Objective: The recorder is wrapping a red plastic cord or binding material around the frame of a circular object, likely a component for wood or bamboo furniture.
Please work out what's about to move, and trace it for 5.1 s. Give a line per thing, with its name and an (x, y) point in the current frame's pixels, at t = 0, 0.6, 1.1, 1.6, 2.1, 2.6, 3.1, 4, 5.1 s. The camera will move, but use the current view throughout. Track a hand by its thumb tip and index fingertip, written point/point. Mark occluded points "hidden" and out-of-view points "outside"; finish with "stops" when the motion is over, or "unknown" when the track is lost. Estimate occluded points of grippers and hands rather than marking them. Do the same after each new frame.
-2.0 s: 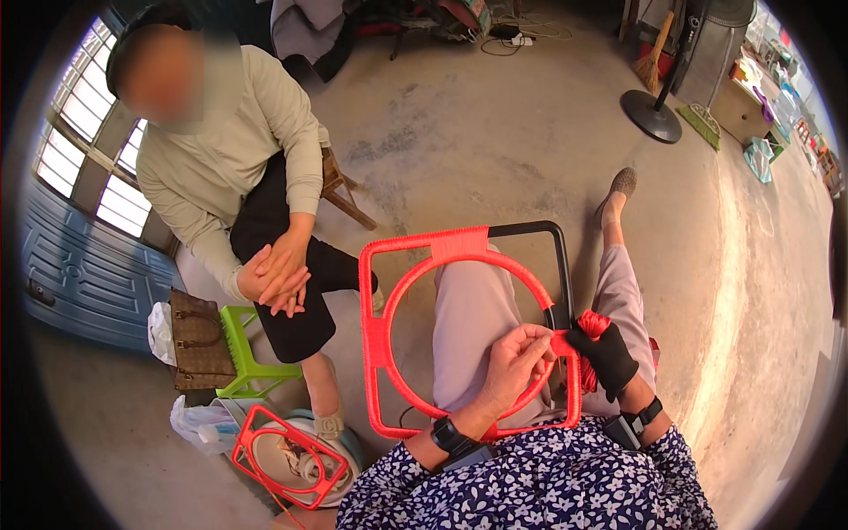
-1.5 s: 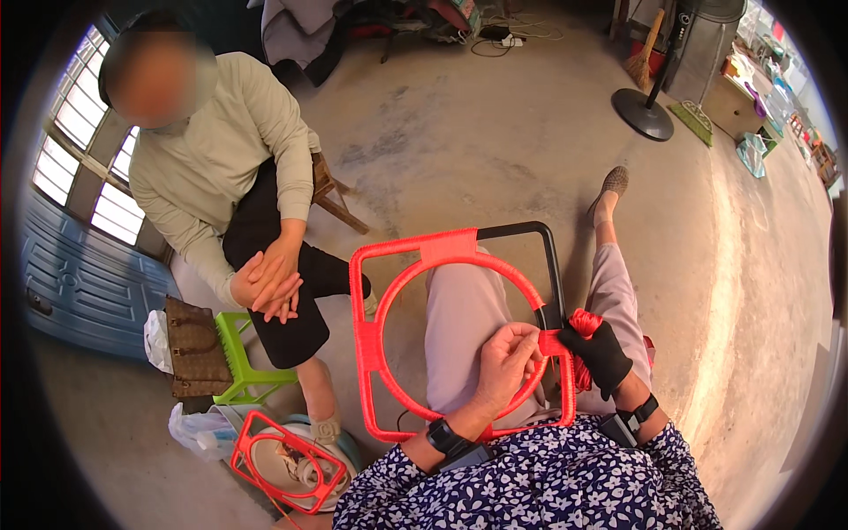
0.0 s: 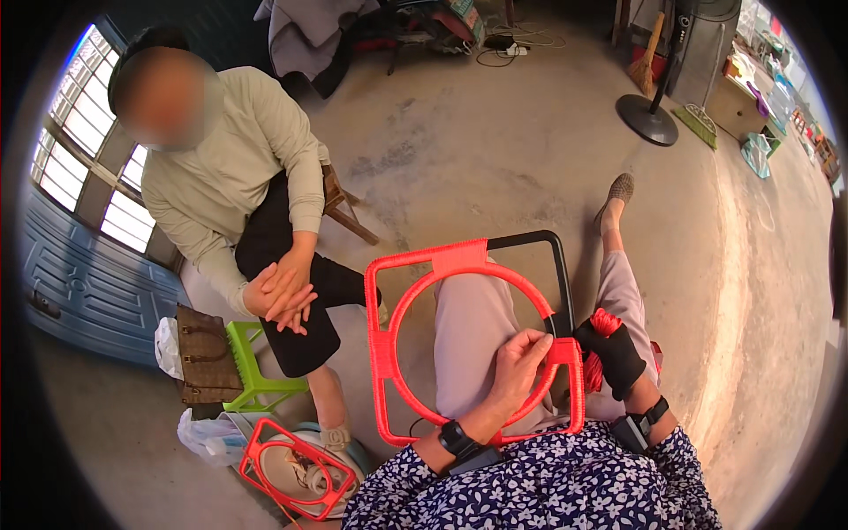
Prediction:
bundle of red plastic cord: (600, 341) (597, 341) (594, 347) (641, 342) (600, 395) (565, 390) (562, 392) (532, 335) (680, 330)
left hand: (547, 338)/(550, 344) (546, 340)/(550, 345) (547, 343)/(551, 350) (550, 340)/(556, 353) (565, 334)/(565, 346) (574, 336)/(570, 351) (573, 337)/(571, 353) (546, 347)/(538, 330) (540, 335)/(546, 332)
right hand: (581, 333)/(582, 339) (578, 335)/(578, 340) (576, 340)/(576, 345) (635, 312)/(631, 319) (586, 392)/(580, 380) (559, 395)/(550, 383) (559, 389)/(549, 380) (621, 291)/(611, 273) (677, 308)/(670, 296)

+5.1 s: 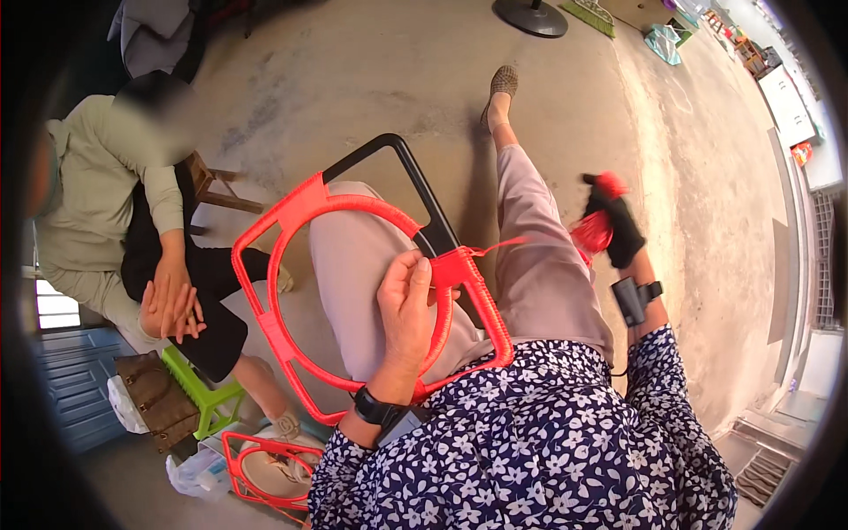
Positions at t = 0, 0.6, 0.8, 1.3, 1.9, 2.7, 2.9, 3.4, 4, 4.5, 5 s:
bundle of red plastic cord: (599, 217) (525, 240) (537, 246) (498, 255) (460, 234) (411, 248) (485, 205) (570, 234) (539, 284) (651, 244) (526, 294)
left hand: (420, 264)/(429, 258) (413, 265)/(423, 257) (419, 261)/(432, 262) (433, 264)/(440, 273) (411, 265)/(432, 251) (435, 266)/(447, 256) (426, 264)/(438, 254) (435, 271)/(438, 260) (437, 264)/(441, 264) (444, 263)/(455, 273) (443, 270)/(447, 261)
right hand: (588, 193)/(577, 182) (529, 199)/(523, 209) (541, 210)/(538, 221) (474, 251)/(471, 248) (470, 234)/(455, 210) (468, 257)/(456, 232) (513, 207)/(504, 195) (570, 201)/(548, 190) (513, 291)/(522, 284) (673, 208)/(658, 205) (523, 304)/(509, 287)

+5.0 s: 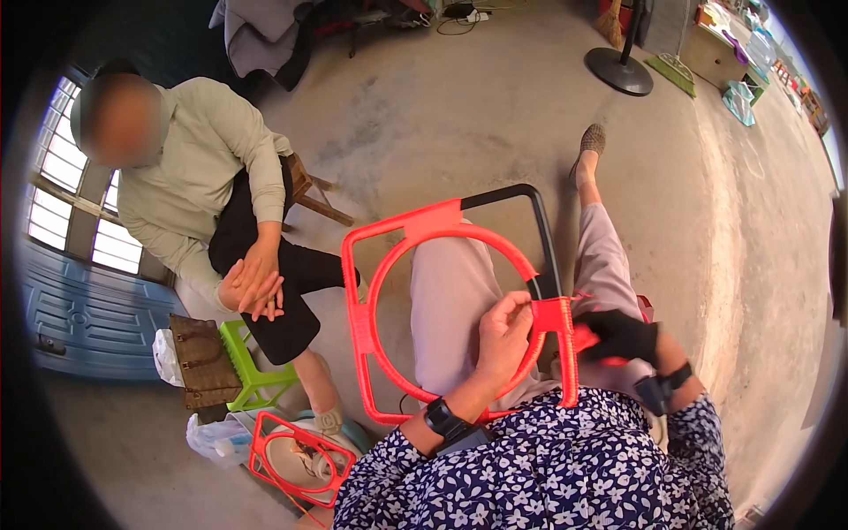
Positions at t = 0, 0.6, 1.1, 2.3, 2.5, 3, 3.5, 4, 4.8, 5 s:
bundle of red plastic cord: (594, 343) (515, 302) (641, 286) (617, 311) (631, 297) (593, 303) (597, 301) (579, 298) (602, 292) (591, 269)
left hand: (526, 306)/(531, 300) (538, 321)/(526, 298) (520, 301)/(520, 293) (518, 300)/(522, 296) (519, 296)/(526, 296) (519, 295)/(527, 301) (539, 308)/(541, 304) (542, 310)/(544, 306) (514, 295)/(529, 304) (505, 292)/(530, 299)
right hand: (589, 351)/(579, 334) (531, 317)/(528, 279) (638, 277)/(642, 263) (612, 287)/(609, 306) (624, 272)/(614, 273) (594, 265)/(579, 273) (594, 274)/(581, 280) (561, 280)/(563, 289) (593, 264)/(589, 269) (584, 271)/(589, 254)

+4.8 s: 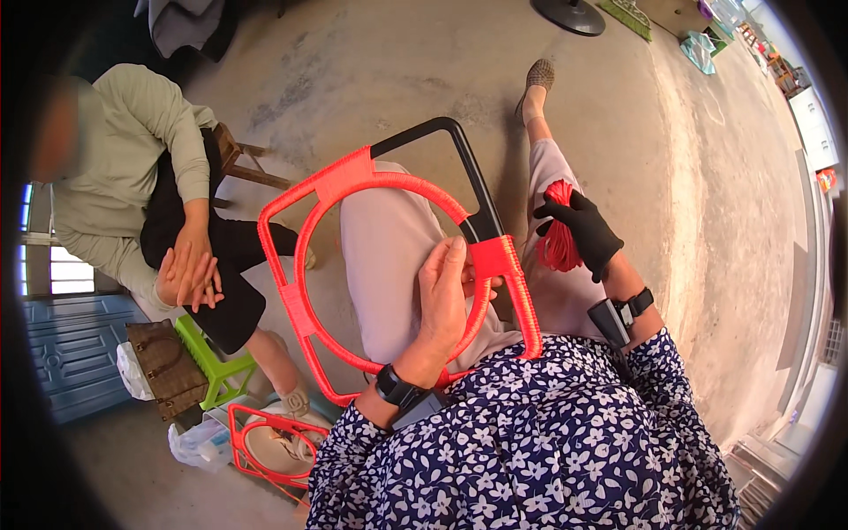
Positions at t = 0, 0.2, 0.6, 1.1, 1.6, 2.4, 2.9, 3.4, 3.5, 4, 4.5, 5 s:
bundle of red plastic cord: (559, 229) (545, 204) (471, 204) (431, 220) (515, 198) (547, 237) (608, 241) (671, 233) (628, 223) (441, 253) (528, 203) (639, 186)
left hand: (459, 239)/(477, 248) (448, 236)/(478, 242) (437, 239)/(451, 221) (454, 260)/(450, 221) (455, 241)/(463, 227) (468, 245)/(473, 241) (460, 239)/(472, 249) (458, 237)/(474, 248) (457, 240)/(469, 244) (454, 247)/(438, 229) (458, 244)/(452, 230) (462, 241)/(467, 235)
right hand: (547, 199)/(542, 205) (537, 207)/(541, 189) (497, 248)/(478, 225) (495, 250)/(476, 227) (529, 202)/(522, 188) (519, 227)/(520, 245) (605, 204)/(594, 209) (675, 212)/(665, 212) (627, 220)/(617, 220) (508, 222)/(505, 182) (542, 196)/(538, 179) (651, 171)/(646, 169)

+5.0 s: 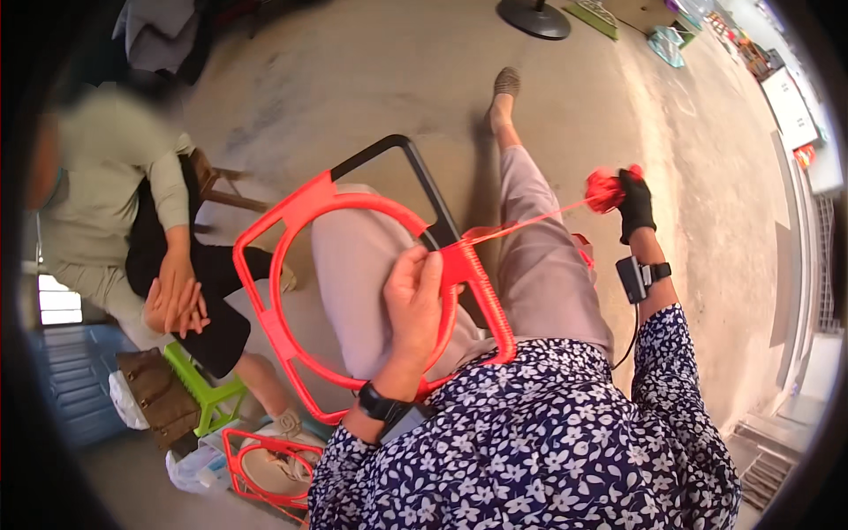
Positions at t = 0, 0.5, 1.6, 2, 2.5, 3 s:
bundle of red plastic cord: (610, 188) (521, 257) (595, 219) (621, 236) (579, 227) (516, 247)
left hand: (434, 256)/(440, 250) (427, 259)/(432, 252) (405, 255)/(398, 239) (508, 249)/(504, 217) (422, 254)/(410, 235) (434, 257)/(442, 254)
right hand: (620, 173)/(615, 171) (505, 238)/(492, 234) (598, 180)/(591, 188) (623, 208)/(612, 213) (557, 200)/(552, 195) (494, 224)/(481, 235)

